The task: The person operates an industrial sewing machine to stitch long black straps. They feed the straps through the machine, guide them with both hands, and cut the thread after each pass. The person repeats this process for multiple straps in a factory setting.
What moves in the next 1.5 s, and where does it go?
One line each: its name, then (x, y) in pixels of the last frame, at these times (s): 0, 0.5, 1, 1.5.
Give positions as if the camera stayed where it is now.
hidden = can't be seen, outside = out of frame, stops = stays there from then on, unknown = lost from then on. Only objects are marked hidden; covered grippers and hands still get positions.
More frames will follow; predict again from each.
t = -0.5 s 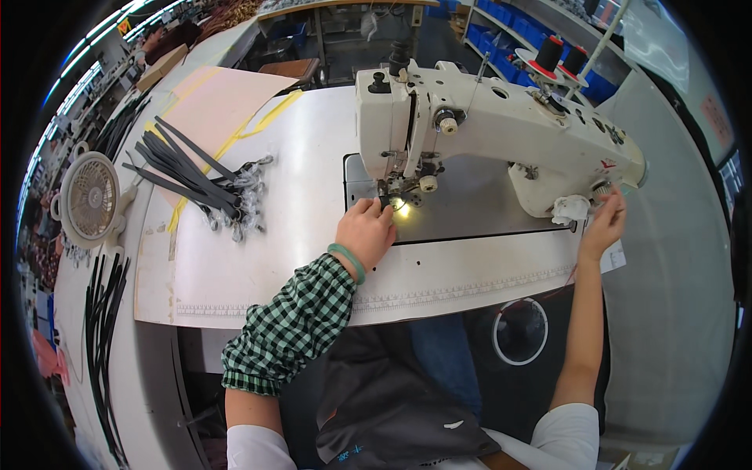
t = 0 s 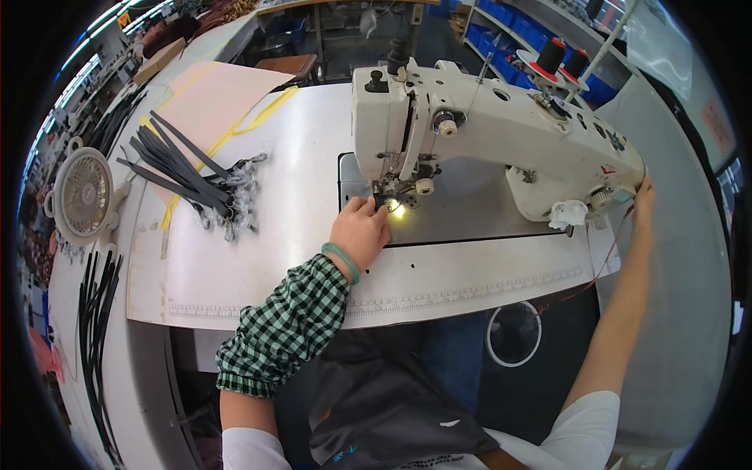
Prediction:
thread snips with red cord: (632, 208) (629, 202) (613, 206) (626, 202)

